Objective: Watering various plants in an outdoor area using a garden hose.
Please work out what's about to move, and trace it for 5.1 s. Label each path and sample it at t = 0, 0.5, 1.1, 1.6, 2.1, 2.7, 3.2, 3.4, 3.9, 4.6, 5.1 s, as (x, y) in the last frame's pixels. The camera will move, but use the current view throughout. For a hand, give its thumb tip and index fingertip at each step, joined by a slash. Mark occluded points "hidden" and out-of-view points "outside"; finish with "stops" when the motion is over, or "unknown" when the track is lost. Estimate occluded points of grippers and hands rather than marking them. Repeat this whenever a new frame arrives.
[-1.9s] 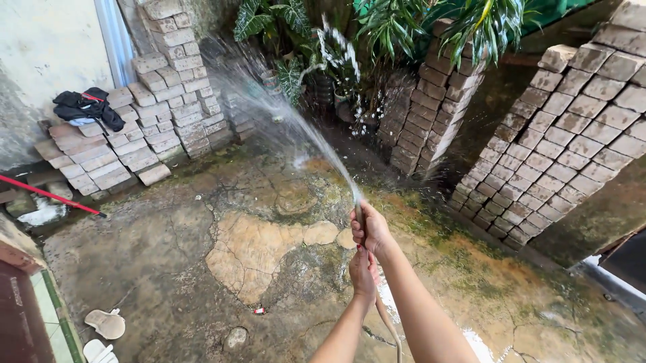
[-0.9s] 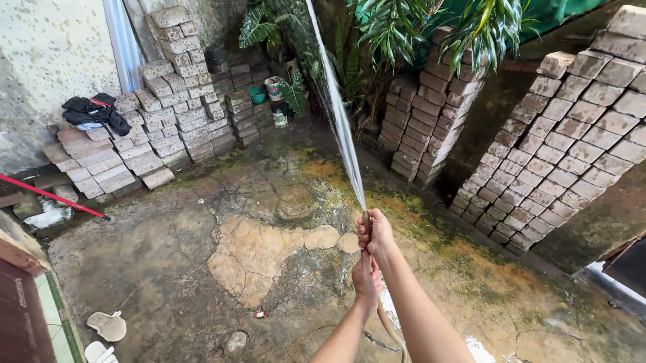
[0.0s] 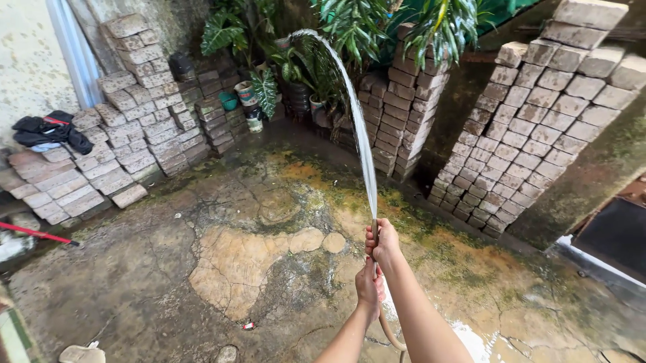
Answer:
beige garden hose: (382, 317) (397, 320) (412, 318) (398, 308) (383, 307) (383, 297) (389, 281) (386, 284) (378, 289) (374, 294) (381, 302)
left hand: (369, 256)/(378, 274) (391, 259)/(397, 278) (415, 258)/(418, 278) (388, 250)/(395, 270) (363, 248)/(373, 265) (365, 236)/(378, 249) (367, 223)/(379, 236) (365, 231)/(377, 244) (357, 237)/(367, 249) (350, 239)/(362, 249) (367, 244)/(372, 260)
right hand: (375, 221)/(369, 227) (402, 225)/(394, 231) (431, 227)/(423, 231) (397, 216)/(390, 223) (365, 212)/(360, 221) (368, 197)/(361, 207) (366, 181)/(359, 192) (361, 190)/(355, 200) (350, 196)/(345, 207) (342, 197)/(337, 208) (368, 200)/(362, 210)

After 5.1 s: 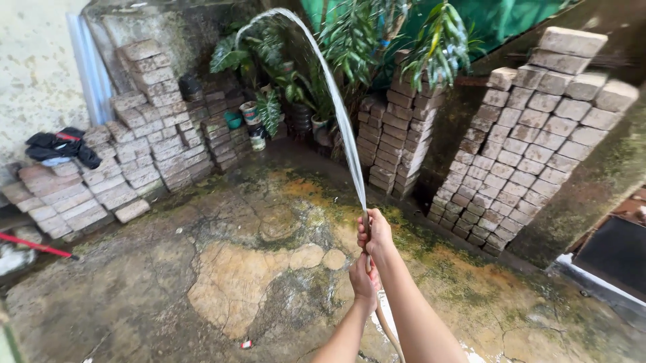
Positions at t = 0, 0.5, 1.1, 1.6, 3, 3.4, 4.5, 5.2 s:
beige garden hose: (380, 313) (413, 316) (428, 295) (427, 296) (430, 302) (432, 298) (432, 272) (442, 270)
left hand: (366, 254)/(371, 270) (405, 259)/(408, 279) (423, 237)/(423, 256) (417, 232)/(426, 251) (426, 233)/(431, 255) (428, 230)/(431, 252) (429, 205)/(435, 227) (441, 203)/(453, 221)
right hand: (366, 212)/(361, 221) (416, 214)/(407, 224) (426, 201)/(430, 188) (423, 199)/(425, 179) (433, 203)/(438, 184) (434, 199)/(440, 180) (436, 172)/(441, 153) (452, 166)/(459, 147)

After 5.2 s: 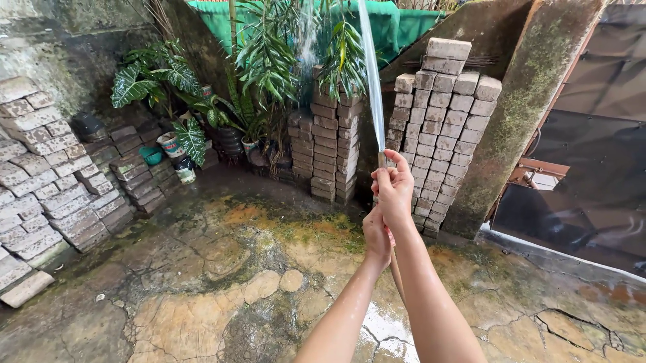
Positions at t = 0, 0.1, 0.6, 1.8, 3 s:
beige garden hose: (395, 268) (395, 269) (395, 272) (388, 290) (380, 283)
left hand: (381, 205)/(394, 219) (382, 205)/(394, 219) (381, 204)/(390, 225) (373, 222)/(381, 246) (363, 220)/(373, 238)
right hand: (383, 170)/(385, 151) (384, 170)/(387, 151) (383, 172)/(385, 153) (372, 192)/(373, 173) (354, 187)/(353, 173)

